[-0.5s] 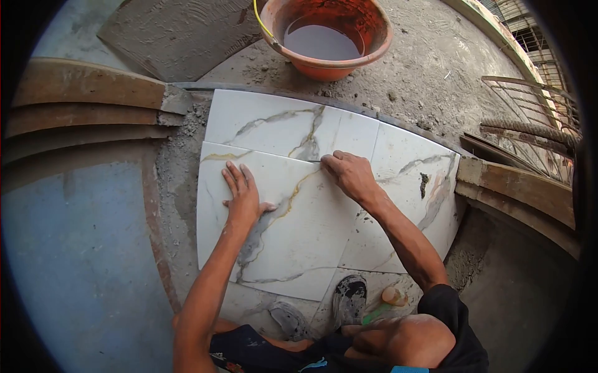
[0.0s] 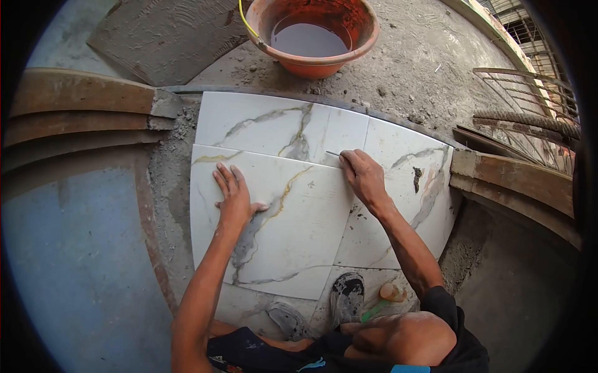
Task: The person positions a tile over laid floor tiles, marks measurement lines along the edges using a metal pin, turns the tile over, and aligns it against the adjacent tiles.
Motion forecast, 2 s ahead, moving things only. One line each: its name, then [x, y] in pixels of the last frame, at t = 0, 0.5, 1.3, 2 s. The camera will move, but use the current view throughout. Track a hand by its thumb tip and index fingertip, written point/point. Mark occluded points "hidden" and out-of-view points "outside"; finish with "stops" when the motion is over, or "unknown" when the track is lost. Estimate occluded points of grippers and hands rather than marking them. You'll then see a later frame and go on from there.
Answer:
right hand: [344, 160]/[345, 158] [331, 168]/[331, 164] stops

